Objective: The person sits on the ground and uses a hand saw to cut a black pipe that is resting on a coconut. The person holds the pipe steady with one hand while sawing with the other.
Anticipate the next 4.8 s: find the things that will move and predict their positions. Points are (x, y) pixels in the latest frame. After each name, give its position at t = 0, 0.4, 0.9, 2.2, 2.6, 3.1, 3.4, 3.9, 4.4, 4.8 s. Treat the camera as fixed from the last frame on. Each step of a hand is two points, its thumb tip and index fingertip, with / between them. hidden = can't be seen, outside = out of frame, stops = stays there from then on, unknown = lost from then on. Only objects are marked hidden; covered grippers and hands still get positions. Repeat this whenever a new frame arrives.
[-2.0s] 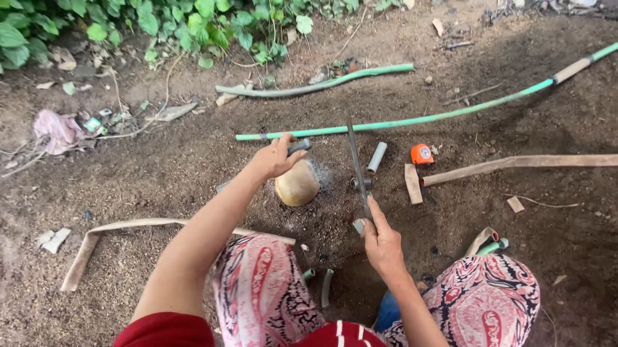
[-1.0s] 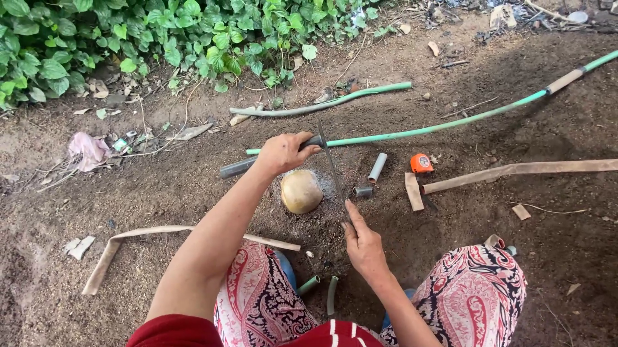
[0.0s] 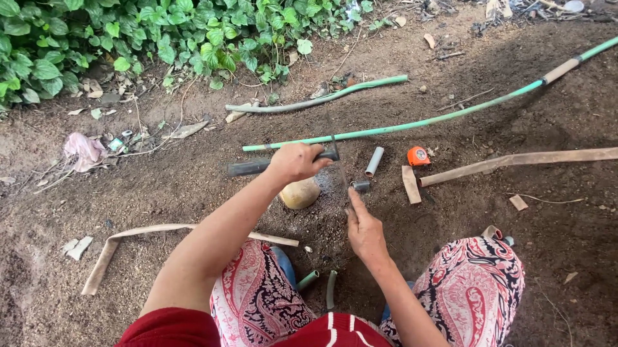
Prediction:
dark gray pipe: (282, 161) (281, 166) (286, 158) (275, 156) (278, 159) (280, 161) (279, 164) (273, 159) stops
thin metal saw blade: (344, 181) (341, 172) (346, 169) (338, 167) (340, 166) (339, 163) (338, 169) (335, 166) (332, 175) (334, 171)
left hand: (327, 165)/(318, 157) (328, 165)/(320, 157) (329, 158)/(323, 151) (322, 152)/(313, 146) (324, 157)/(317, 152) (326, 161)/(316, 156) (324, 163)/(317, 158) (319, 158)/(311, 150) (313, 152)/(303, 150) (316, 153)/(307, 151)
right hand: (351, 214)/(349, 188) (351, 215)/(352, 191) (352, 212)/(354, 186) (347, 215)/(349, 190) (350, 214)/(351, 190) (351, 214)/(352, 191) (348, 219)/(349, 194) (344, 213)/(346, 189) (346, 227)/(344, 200) (344, 218)/(345, 191)

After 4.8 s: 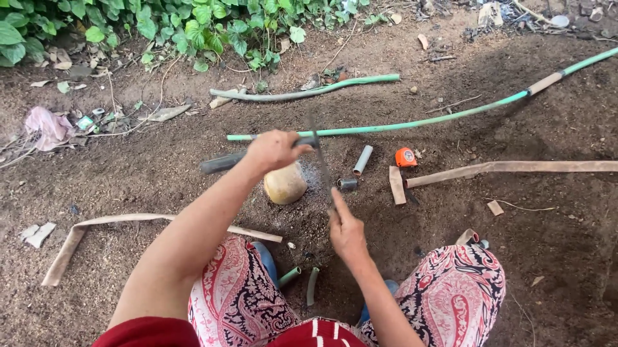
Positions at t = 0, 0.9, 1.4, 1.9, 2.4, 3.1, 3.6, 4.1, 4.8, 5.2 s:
dark gray pipe: (259, 154) (271, 156) (263, 151) (265, 153) (268, 157) (271, 161) (255, 169) (254, 192) (259, 195) (259, 195)
thin metal saw blade: (323, 167) (330, 160) (326, 170) (324, 158) (326, 160) (329, 164) (309, 177) (298, 181) (295, 175) (299, 183)
left hand: (306, 148)/(296, 146) (315, 158)/(304, 155) (309, 145)/(296, 144) (310, 155)/(297, 153) (312, 153)/(301, 154) (316, 162)/(302, 160) (286, 178)/(282, 163) (276, 190)/(277, 183) (281, 182)/(281, 184) (280, 180)/(281, 183)
right hand: (331, 214)/(333, 188) (336, 212)/(341, 186) (335, 221)/(337, 195) (331, 205)/(334, 179) (334, 206)/(336, 180) (335, 210)/(338, 184) (319, 211)/(319, 187) (311, 217)/(307, 195) (306, 214)/(304, 193) (310, 224)/(307, 203)

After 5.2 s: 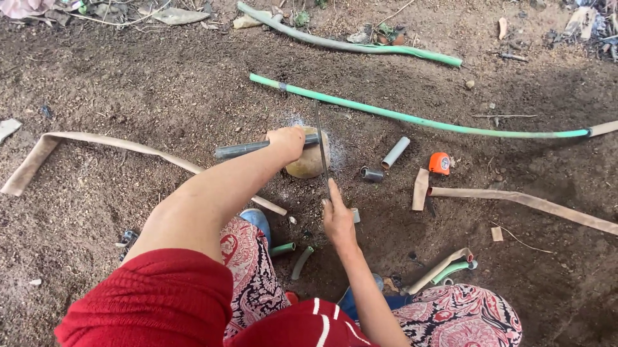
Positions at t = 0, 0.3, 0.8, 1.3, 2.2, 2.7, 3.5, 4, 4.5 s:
thin metal saw blade: (323, 156) (322, 156) (324, 156) (327, 162) (329, 163) (329, 163) (332, 173) (333, 170) (332, 165)
right hand: (325, 204)/(328, 181) (327, 200)/(330, 177) (327, 202)/(330, 178) (332, 208)/(335, 183) (333, 210)/(334, 184) (332, 202)/(334, 176) (333, 220)/(336, 193) (337, 217)/(338, 190) (333, 210)/(336, 184)

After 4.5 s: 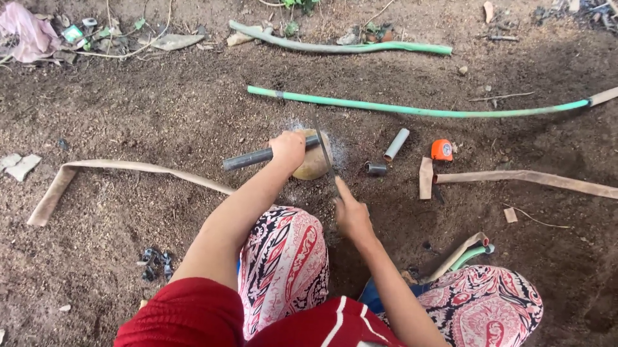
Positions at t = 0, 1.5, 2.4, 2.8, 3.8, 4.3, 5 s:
thin metal saw blade: (327, 159) (323, 150) (322, 151) (319, 155) (327, 166) (328, 163) (322, 146)
right hand: (333, 202)/(333, 177) (330, 189)/(329, 164) (330, 194)/(329, 168) (328, 193)/(327, 168) (336, 209)/(335, 184) (333, 201)/(332, 176) (328, 185)/(328, 161)

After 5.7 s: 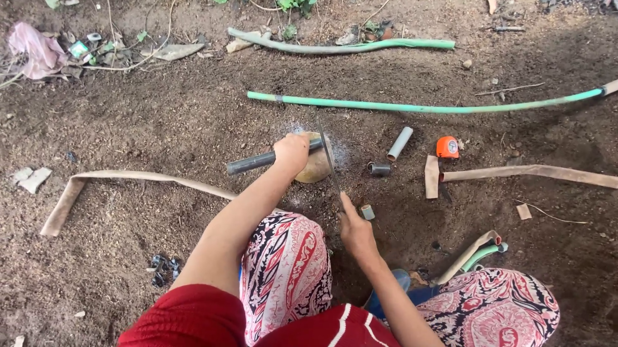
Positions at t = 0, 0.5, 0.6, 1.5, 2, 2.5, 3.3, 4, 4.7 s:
thin metal saw blade: (334, 173) (334, 172) (333, 170) (329, 157) (330, 164) (324, 150) (332, 168) (331, 159) (327, 154)
right hand: (339, 219)/(340, 192) (339, 219)/(340, 193) (340, 211)/(339, 185) (335, 190)/(333, 165) (337, 202)/(334, 176) (331, 181)/(330, 158) (338, 214)/(338, 189) (339, 196)/(336, 171) (333, 195)/(331, 169)

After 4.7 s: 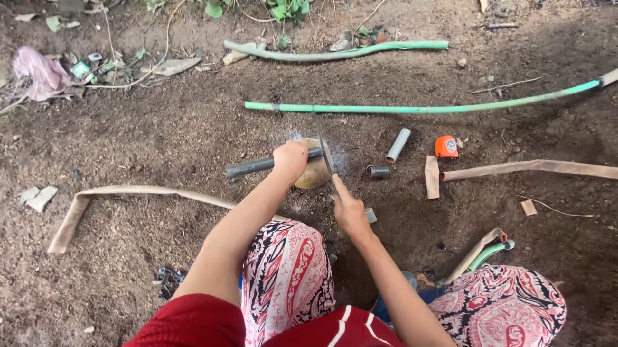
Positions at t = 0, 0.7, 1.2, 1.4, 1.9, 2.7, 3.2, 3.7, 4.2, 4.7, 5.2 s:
thin metal saw blade: (327, 159) (337, 179) (335, 179) (327, 157) (329, 156) (335, 177) (330, 157) (335, 173) (328, 155) (329, 156) (333, 169)
right hand: (336, 200)/(333, 174) (347, 227)/(345, 200) (344, 226)/(341, 200) (338, 194)/(338, 170) (337, 196)/(338, 171) (345, 222)/(343, 197) (336, 196)/(336, 172) (341, 214)/(339, 190) (333, 194)/(332, 171) (338, 197)/(338, 173) (341, 213)/(342, 188)

